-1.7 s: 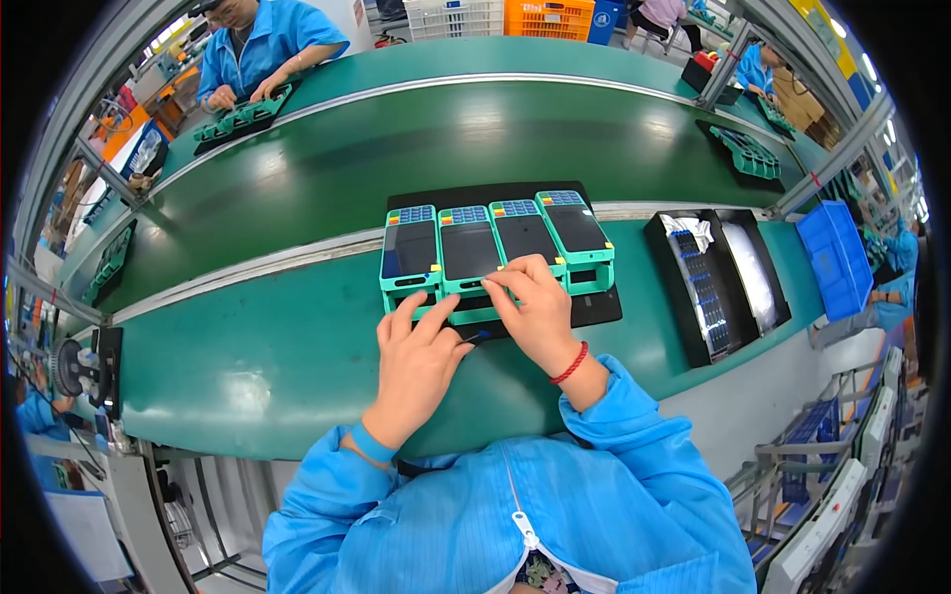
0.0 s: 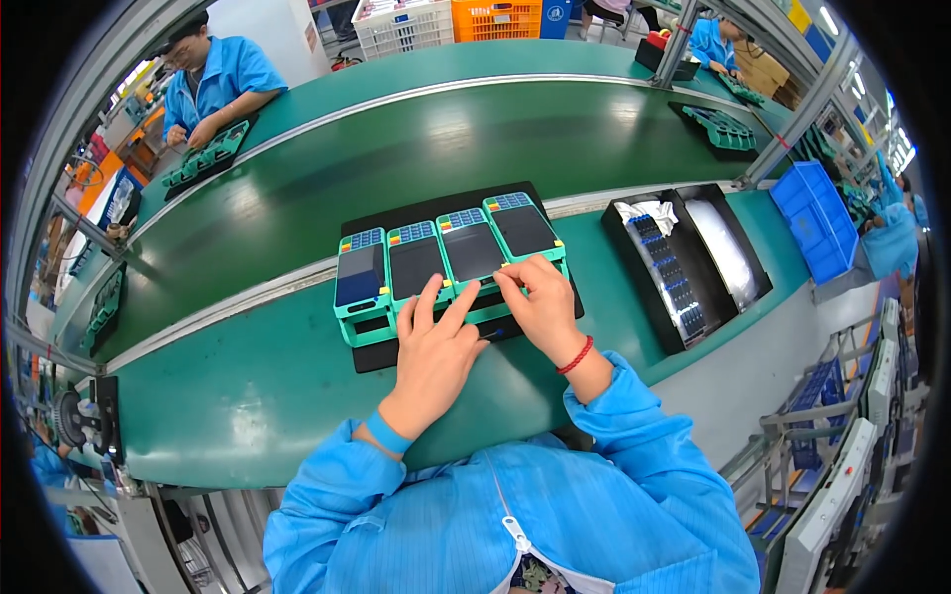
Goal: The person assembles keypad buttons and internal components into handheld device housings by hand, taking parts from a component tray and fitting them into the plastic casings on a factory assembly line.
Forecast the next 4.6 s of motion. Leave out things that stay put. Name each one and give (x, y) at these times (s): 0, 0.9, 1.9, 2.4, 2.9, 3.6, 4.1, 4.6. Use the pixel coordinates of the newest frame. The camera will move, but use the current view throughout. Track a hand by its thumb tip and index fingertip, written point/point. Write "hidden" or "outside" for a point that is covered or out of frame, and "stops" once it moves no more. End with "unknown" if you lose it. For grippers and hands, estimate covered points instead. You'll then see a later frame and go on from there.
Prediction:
black tray mat: (458, 278) (458, 278) (458, 278) (460, 266) (481, 144) stops
black tray mat: (207, 162) (207, 162) (207, 162) (207, 162) (207, 162) (207, 162) (207, 162) (202, 257)
clear sheet of small black stickers: (492, 333) (485, 349) (385, 360) (337, 363) (351, 354) (388, 348) (362, 359) (267, 380)
row of four green handheld terminals: (449, 264) (449, 264) (449, 264) (447, 252) (475, 131) stops
left hand: (477, 345)/(467, 342) (479, 323)/(472, 331) (526, 315)/(513, 314) (302, 337)/(315, 326) (327, 325)/(344, 330) (367, 318)/(378, 314) (342, 340)/(353, 338) (241, 370)/(247, 361)
right hand: (501, 278)/(504, 278) (505, 321)/(509, 311) (544, 248)/(556, 239) (448, 314)/(446, 333) (360, 285)/(361, 290) (429, 279)/(443, 290) (388, 318)/(390, 322) (269, 260)/(278, 266)

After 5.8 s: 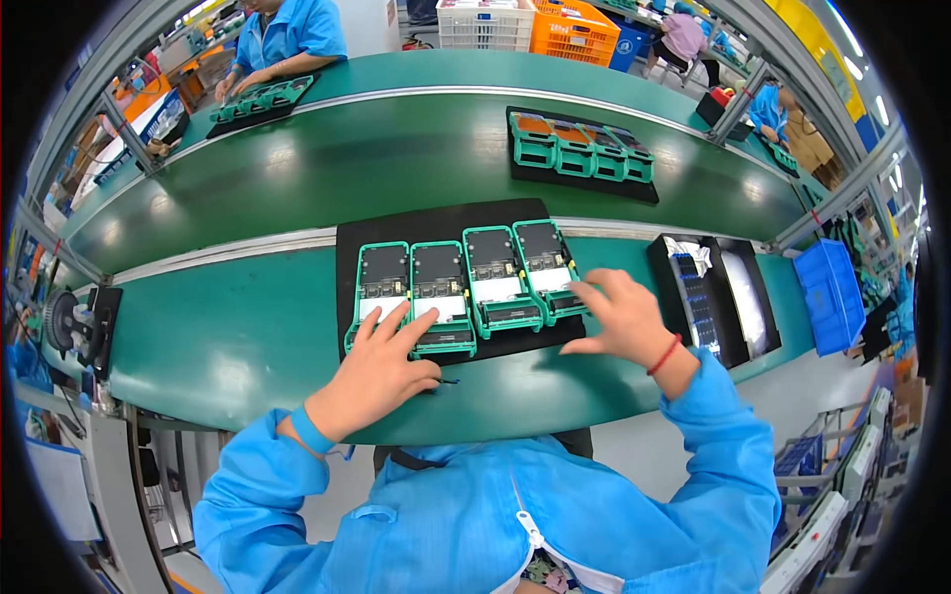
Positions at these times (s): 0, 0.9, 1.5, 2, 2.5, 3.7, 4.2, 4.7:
clear sheet of small black stickers: (443, 382) (365, 276) (389, 370) (382, 356) (443, 393) (392, 372) (419, 393) (444, 380)
green handheld terminal: (380, 294) (383, 223) (439, 279) stops
green handheld terminal: (441, 297) (344, 220) (378, 270) (386, 289) stops
green handheld terminal: (498, 278) (542, 213) (555, 243) (544, 252) stops
green handheld terminal: (550, 269) (578, 206) (497, 264) stops
left hand: (429, 386)/(429, 376) (344, 225)/(349, 227) (352, 348)/(366, 334) (356, 330)/(371, 331) (435, 375)/(434, 372) (383, 367)/(374, 371) (389, 339)/(415, 346) (443, 364)/(429, 365)
right hand: (568, 343)/(576, 287) (573, 204)/(577, 194) (585, 325)/(602, 299) (539, 330)/(572, 258) (471, 359)/(468, 337) (408, 306)/(418, 277) (435, 354)/(434, 352) (464, 308)/(465, 299)

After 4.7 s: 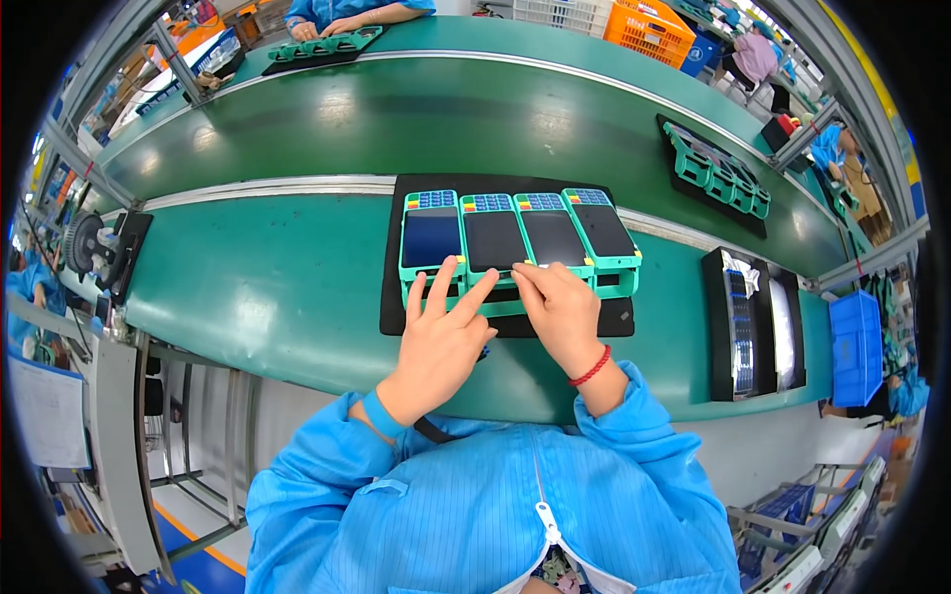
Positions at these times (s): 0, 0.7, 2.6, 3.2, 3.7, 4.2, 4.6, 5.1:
black tray mat: (507, 258) (507, 258) (507, 258) (507, 258) (507, 258) (507, 258) (507, 258) (594, 146)
clear sheet of small black stickers: (484, 352) (471, 329) (551, 331) (571, 326) (618, 323) (485, 334) (375, 339) (475, 174)
green handheld terminal: (493, 245) (493, 245) (493, 245) (493, 245) (493, 245) (493, 245) (493, 245) (589, 129)
green handheld terminal: (431, 242) (431, 242) (431, 242) (431, 242) (431, 242) (431, 242) (431, 242) (548, 117)
green handheld terminal: (602, 238) (602, 238) (602, 238) (602, 238) (602, 238) (602, 238) (602, 238) (666, 141)
green handheld terminal: (550, 238) (550, 238) (550, 238) (550, 238) (550, 238) (550, 238) (550, 238) (634, 135)
left hand: (487, 335)/(472, 334) (455, 290)/(465, 297) (543, 338)/(529, 331) (568, 314)/(552, 319) (606, 332)/(589, 326) (602, 320)/(592, 311) (358, 298)/(376, 299) (452, 135)/(467, 149)
right hand: (519, 280)/(522, 271) (519, 273)/(537, 248) (598, 267)/(620, 241) (599, 313)/(605, 309) (634, 265)/(638, 266) (626, 260)/(638, 249) (581, 337)/(550, 365) (594, 175)/(582, 185)

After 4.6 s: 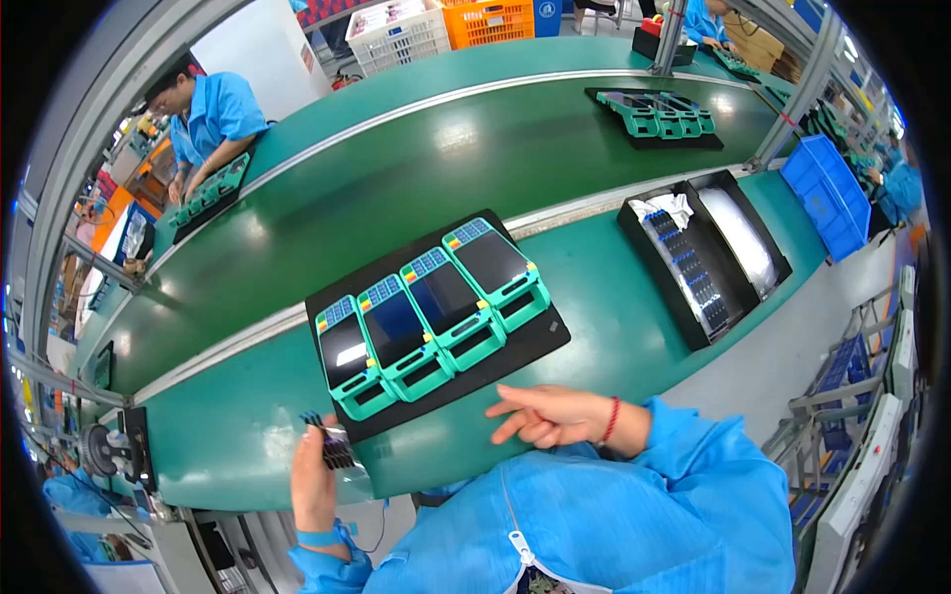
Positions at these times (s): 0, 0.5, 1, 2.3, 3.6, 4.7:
black tray mat: (437, 325) (449, 183) (500, 161) stops
clear sheet of small black stickers: (337, 450) (355, 273) (421, 352) (435, 353) (411, 351) (377, 357)
long sheet of black stickers with blue tabs: (687, 269) (687, 269) (687, 269) (673, 261) (665, 258) (641, 273)
green handheld terminal: (401, 334) (426, 177) (485, 154) stops
green handheld terminal: (349, 355) (386, 189) (453, 162) stops
green handheld terminal: (495, 270) (503, 139) (550, 133) stops
green handheld terminal: (449, 304) (467, 156) (520, 143) stops
left hand: (307, 424)/(325, 417) (319, 252)/(339, 254) (392, 317)/(407, 321) (422, 335)/(430, 334) (399, 335)/(407, 332) (366, 333)/(373, 337)
right hand: (503, 376)/(494, 409) (462, 211)/(459, 225) (427, 320)/(430, 320) (665, 284)/(692, 275) (675, 264)/(683, 260) (380, 342)/(388, 337)

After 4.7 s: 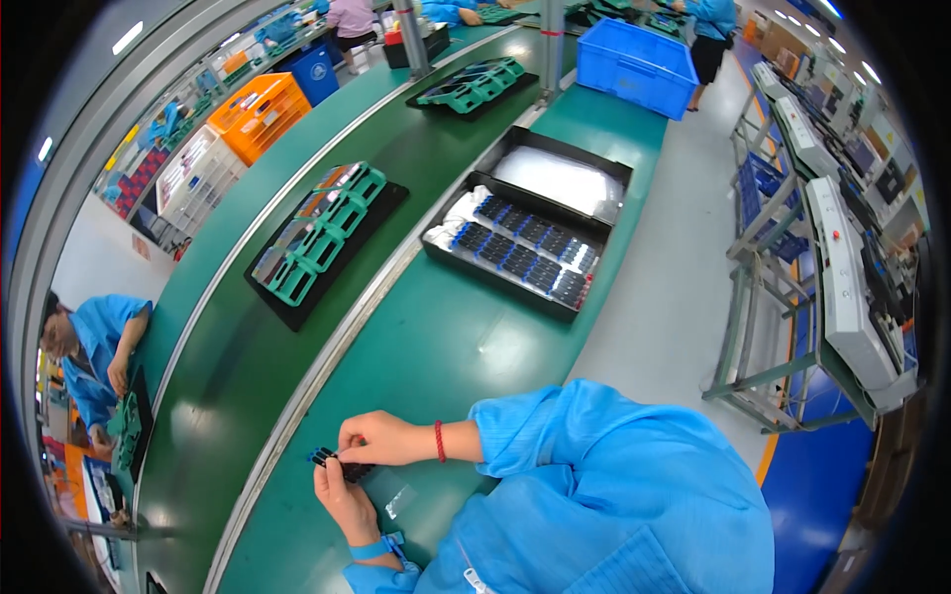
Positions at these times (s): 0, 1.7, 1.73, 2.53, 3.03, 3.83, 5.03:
clear sheet of small black stickers: (354, 472) (347, 488) (347, 487) (345, 487) (342, 490) (338, 492) (326, 490)
left hand: (330, 457)/(338, 456) (326, 479)/(336, 486) (326, 479)/(336, 485) (327, 479)/(336, 478) (320, 481)/(332, 484) (317, 482)/(327, 483) (307, 481)/(317, 480)
right hand: (346, 458)/(351, 447) (336, 471)/(346, 465) (337, 470)/(347, 464) (335, 471)/(345, 465) (454, 241)/(452, 244) (432, 283)/(428, 284) (321, 477)/(325, 472)

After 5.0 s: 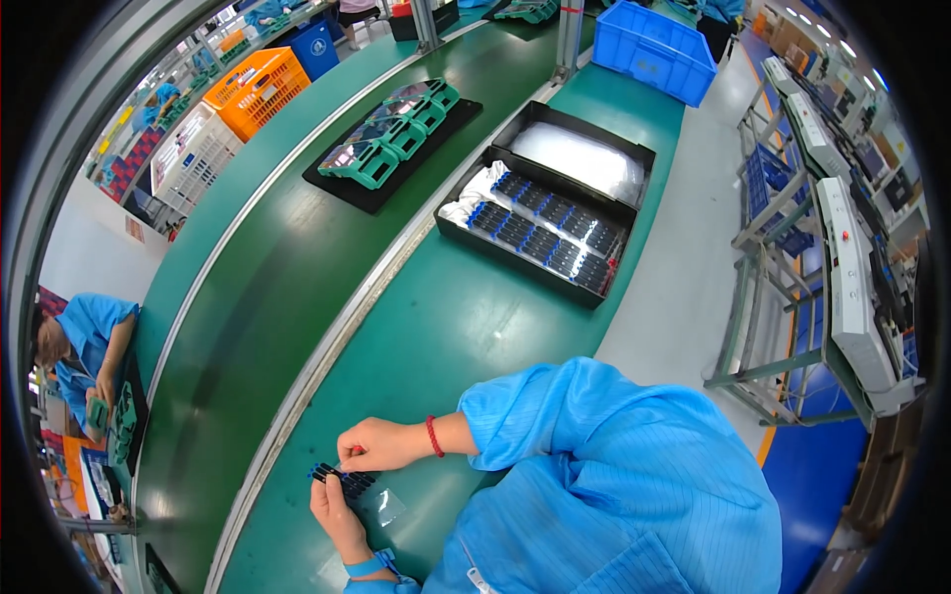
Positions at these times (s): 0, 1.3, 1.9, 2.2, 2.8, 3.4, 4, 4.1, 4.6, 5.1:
left hand: (330, 476)/(341, 474) (350, 474)/(357, 480) (338, 481)/(349, 476) (340, 482)/(351, 478) (341, 482)/(352, 482) (347, 474)/(356, 487) (349, 472)/(359, 483) stops
right hand: (347, 470)/(350, 463) (359, 466)/(364, 465) (347, 475)/(351, 471) (347, 473)/(353, 468) (348, 473)/(354, 468) (357, 462)/(360, 461) stops

